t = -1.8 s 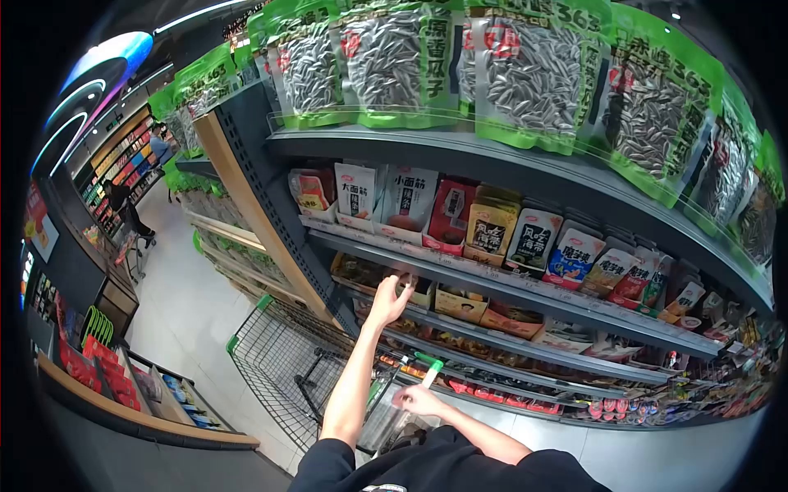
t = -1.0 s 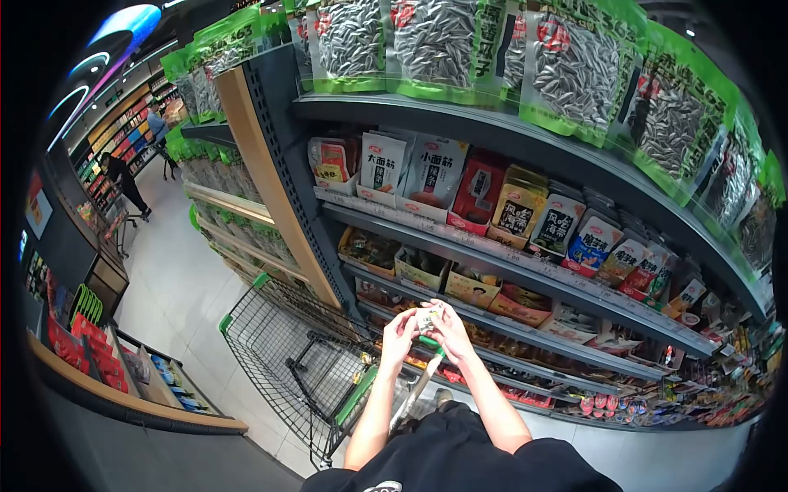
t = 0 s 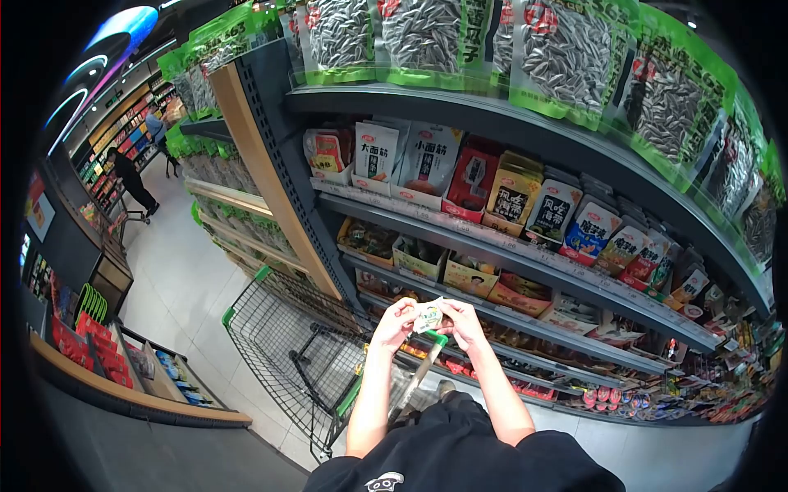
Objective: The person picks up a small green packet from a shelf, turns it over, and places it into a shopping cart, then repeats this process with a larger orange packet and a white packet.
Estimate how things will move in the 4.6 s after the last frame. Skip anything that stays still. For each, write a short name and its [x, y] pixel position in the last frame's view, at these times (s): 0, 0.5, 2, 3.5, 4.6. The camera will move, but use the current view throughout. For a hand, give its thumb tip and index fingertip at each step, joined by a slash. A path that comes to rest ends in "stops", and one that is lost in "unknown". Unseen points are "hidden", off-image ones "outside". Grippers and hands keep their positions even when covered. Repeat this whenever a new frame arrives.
small green egg snack packet: [427, 317] [424, 312] [414, 308] [361, 361] hidden
left hand: [416, 311]/[415, 306] [413, 303]/[414, 300] [403, 307]/[415, 295] [364, 363]/[353, 372] [405, 256]/[400, 249]
right hand: [442, 303]/[434, 303] [441, 301]/[434, 301] [429, 303]/[419, 302] [401, 357]/[403, 351] [404, 360]/[408, 360]

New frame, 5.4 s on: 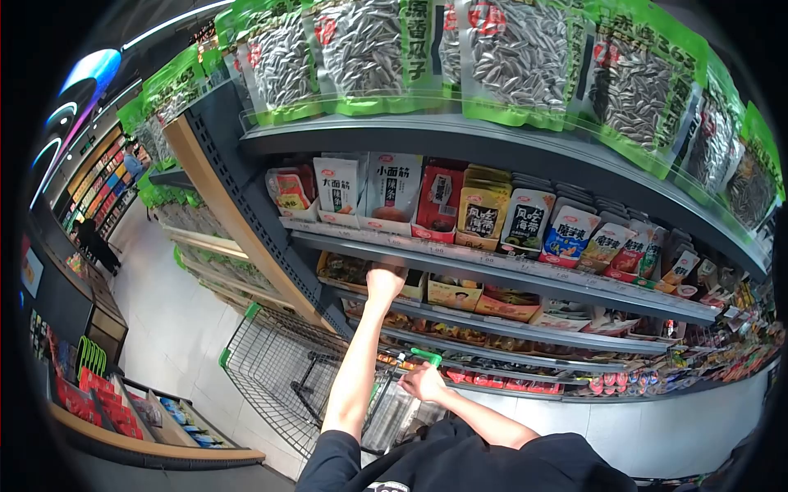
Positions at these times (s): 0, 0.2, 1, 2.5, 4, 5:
small green egg snack packet: hidden [382, 290] [384, 352] [414, 344] [346, 389] [354, 388]
left hand: [405, 268]/[397, 260] [390, 296]/[371, 272] [387, 359]/[373, 329] [420, 342]/[408, 331] [341, 390]/[346, 395] [363, 394]/[365, 398]
right hand: [402, 384]/[408, 382] [400, 383]/[404, 381] [390, 346]/[385, 344] [421, 351]/[417, 334] [398, 375]/[400, 368] [396, 375]/[399, 371]

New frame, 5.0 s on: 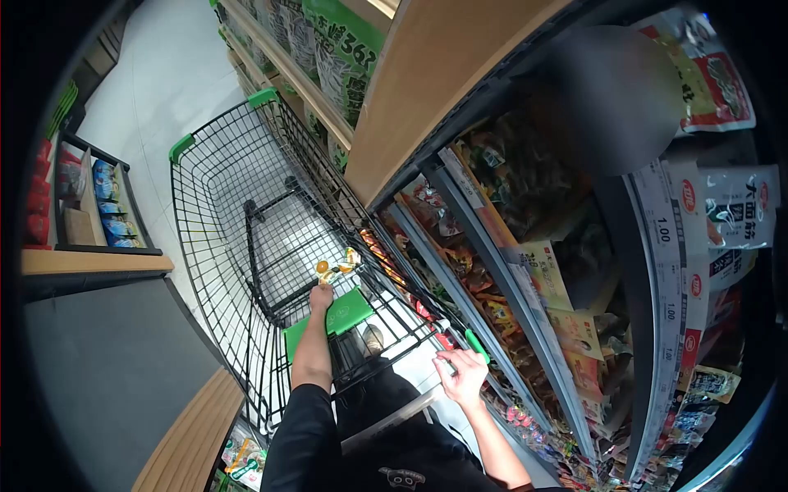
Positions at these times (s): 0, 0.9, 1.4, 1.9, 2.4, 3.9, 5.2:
small green egg snack packet: [324, 269] [337, 296] stops
orange and pale yellow snack packet: hidden hidden hidden hidden hidden [512, 430] [472, 440]
left hand: [330, 285]/[328, 289] [358, 350]/[349, 329] [366, 376]/[358, 366] [362, 388]/[355, 381] [403, 403]/[397, 395] [504, 416]/[506, 406] [461, 440]/[470, 431]
right hand: [436, 361]/[442, 358] [457, 395]/[462, 388] [456, 404]/[461, 397] [424, 438]/[428, 431] [433, 447]/[437, 439] [508, 433]/[503, 418] [477, 432]/[477, 420]

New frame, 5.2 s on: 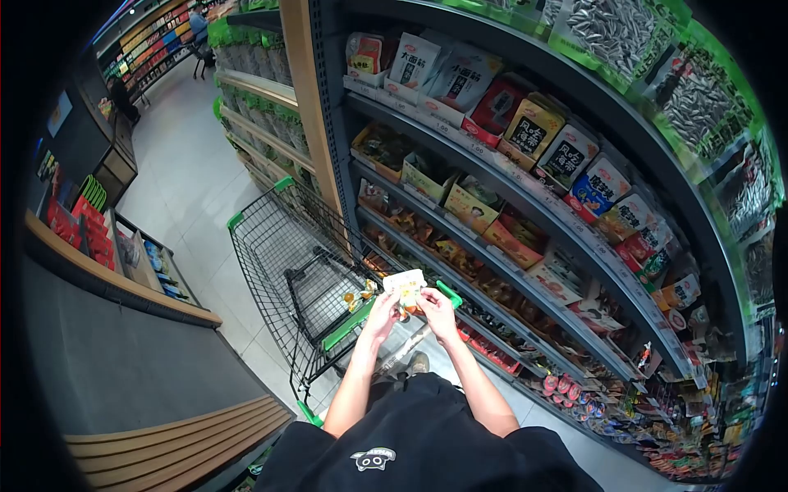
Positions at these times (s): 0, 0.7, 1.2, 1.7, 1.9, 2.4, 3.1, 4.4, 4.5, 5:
orange and pale yellow snack packet: [405, 290] [403, 294] [335, 315] [349, 322] stops
white and green snack packet: hidden hidden hidden hidden hidden hidden hidden [455, 233] [454, 236] [452, 260]
left hand: [396, 291]/[405, 288] [398, 296]/[403, 290] [333, 305]/[330, 304] [356, 312]/[353, 310] [363, 310]/[359, 308] [377, 305]/[372, 303] [436, 244]/[434, 237] [441, 225]/[441, 224] [439, 227]/[439, 226] [441, 245]/[444, 242]
right hand: [418, 297]/[418, 291] [414, 296]/[415, 295] [397, 312]/[401, 306] [393, 309]/[403, 306] [396, 309]/[403, 308] [409, 335]/[411, 332] [429, 350]/[426, 339] [568, 471]/[568, 461] [583, 471]/[584, 459] [551, 337]/[556, 318]

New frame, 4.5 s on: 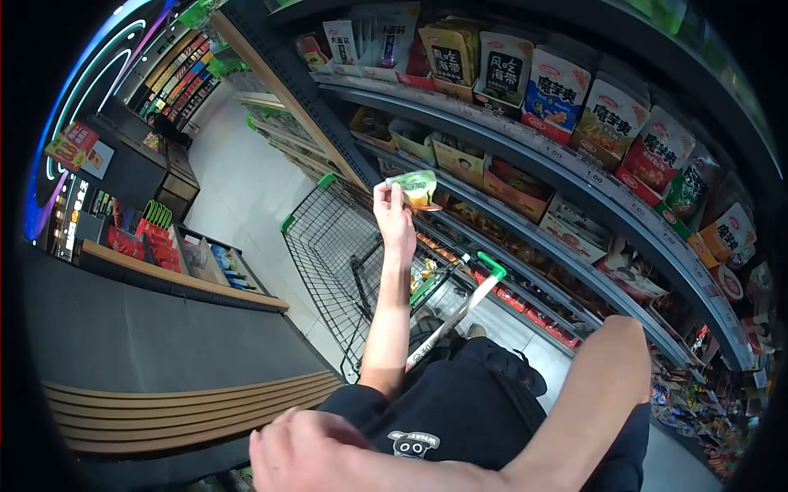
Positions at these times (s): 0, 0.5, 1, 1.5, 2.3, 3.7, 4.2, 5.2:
white and green snack packet: [415, 191] [416, 216] [430, 255] [467, 258] [464, 251] [454, 250] [466, 252] [383, 264]
left hand: [394, 185]/[396, 184] [402, 202]/[406, 199] [428, 228]/[439, 230] [439, 227]/[487, 225] [447, 233]/[477, 225] [438, 247]/[451, 240] [452, 251]/[464, 249] [374, 265]/[381, 265]
right hand: [347, 482]/[352, 467] [451, 292]/[449, 266] [452, 264]/[454, 260] [473, 283]/[475, 281] [479, 261]/[470, 257] [473, 259]/[473, 257] [479, 254]/[464, 259] [440, 267]/[428, 274]

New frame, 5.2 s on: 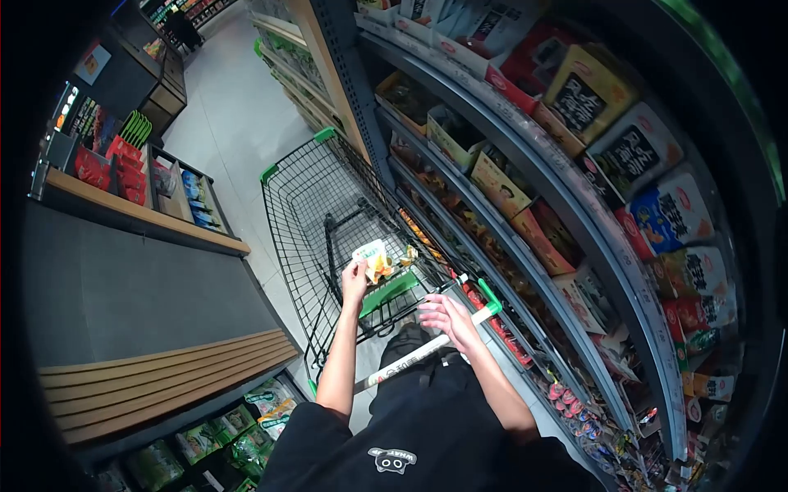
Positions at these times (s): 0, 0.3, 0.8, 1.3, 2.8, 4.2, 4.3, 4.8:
left hand: [363, 260]/[370, 261] [364, 268]/[363, 272] [379, 267]/[378, 264] [387, 279]/[381, 267] [544, 234]/[547, 225] [549, 232]/[548, 229] [549, 230]/[552, 226] [547, 240]/[554, 235]
right hand: [444, 296]/[427, 298] [415, 314]/[418, 301] [412, 314]/[415, 297] [410, 312]/[415, 296] [425, 364]/[419, 348] [436, 369]/[432, 359] [437, 370]/[433, 359] [493, 339]/[506, 324]

